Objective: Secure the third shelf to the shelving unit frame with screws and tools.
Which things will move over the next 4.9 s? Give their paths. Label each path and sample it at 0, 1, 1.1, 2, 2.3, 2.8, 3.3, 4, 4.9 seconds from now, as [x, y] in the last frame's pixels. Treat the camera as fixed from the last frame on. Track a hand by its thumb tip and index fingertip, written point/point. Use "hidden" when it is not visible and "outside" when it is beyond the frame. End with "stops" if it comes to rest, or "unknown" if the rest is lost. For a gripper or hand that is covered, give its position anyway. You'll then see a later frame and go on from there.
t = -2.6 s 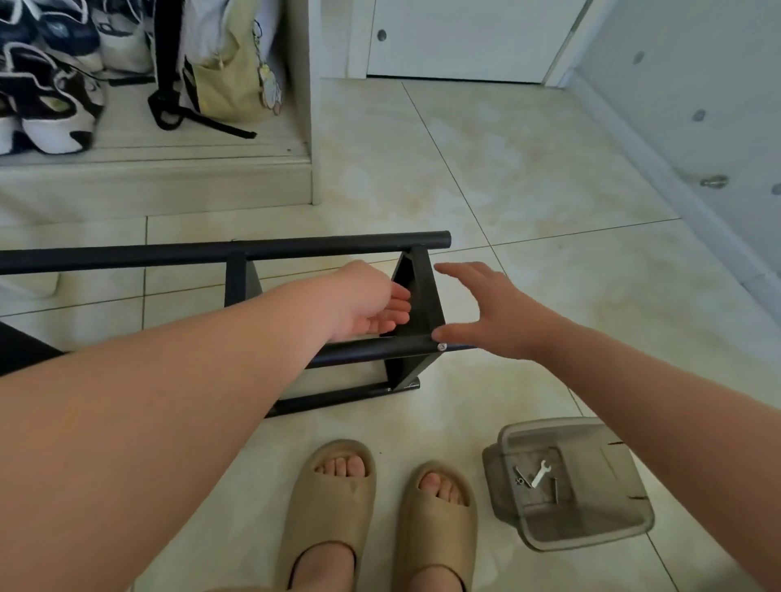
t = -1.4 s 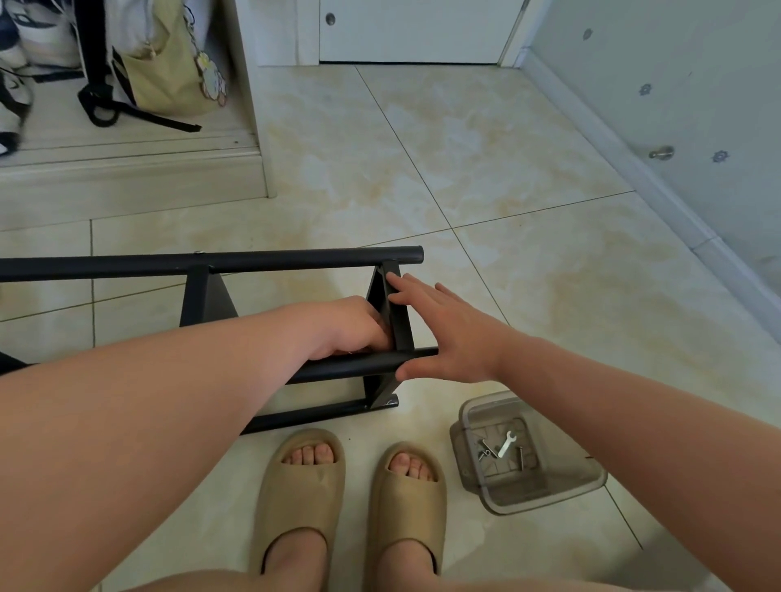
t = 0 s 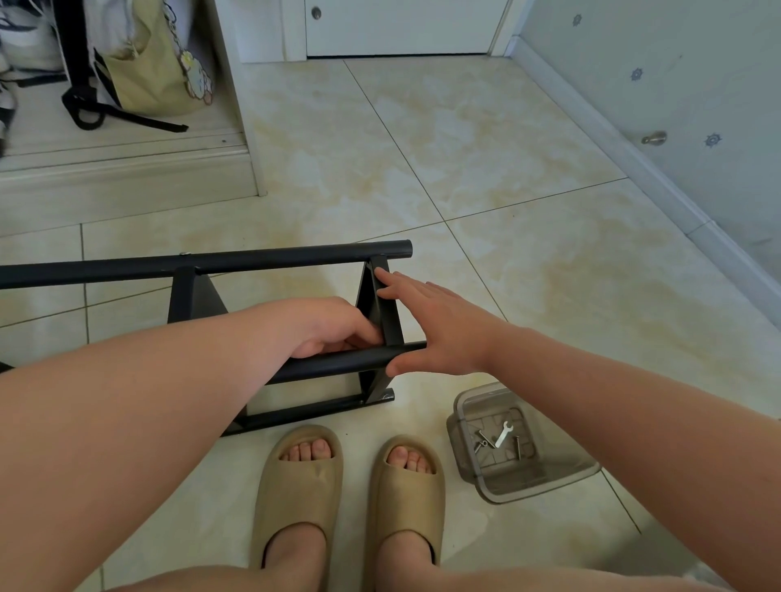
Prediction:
right hand: [383, 368]/[382, 265] [383, 370]/[380, 269] [383, 369]/[381, 268] [383, 372]/[379, 287] [382, 374]/[377, 289] [381, 373]/[373, 276] stops

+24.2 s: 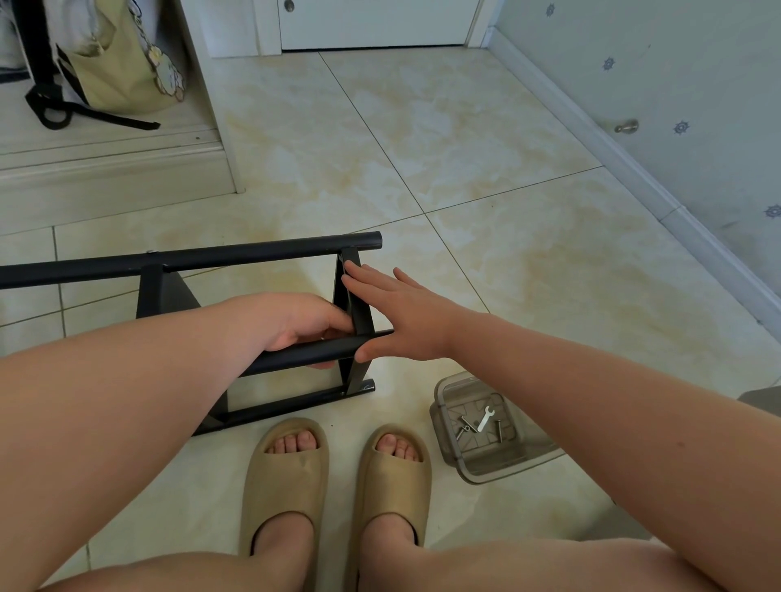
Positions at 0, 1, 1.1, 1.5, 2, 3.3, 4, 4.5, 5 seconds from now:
black metal shelving unit: [165, 299] [166, 299] [167, 302] [90, 348] [72, 351] [226, 354] [219, 325] stops
left hand: [358, 334]/[363, 342] [345, 337]/[360, 333] [342, 329]/[346, 334] [292, 379]/[272, 370] [201, 345]/[224, 325] [250, 253]/[253, 235] [397, 310]/[397, 270] [458, 419]/[457, 405] [455, 429]/[456, 417]
right hand: [353, 352]/[346, 270] [353, 353]/[345, 271] [354, 353]/[345, 270] [333, 361]/[313, 317] [352, 322]/[330, 310] [306, 251]/[318, 217] [444, 320]/[453, 273] [502, 421]/[495, 407] [477, 435]/[467, 427]

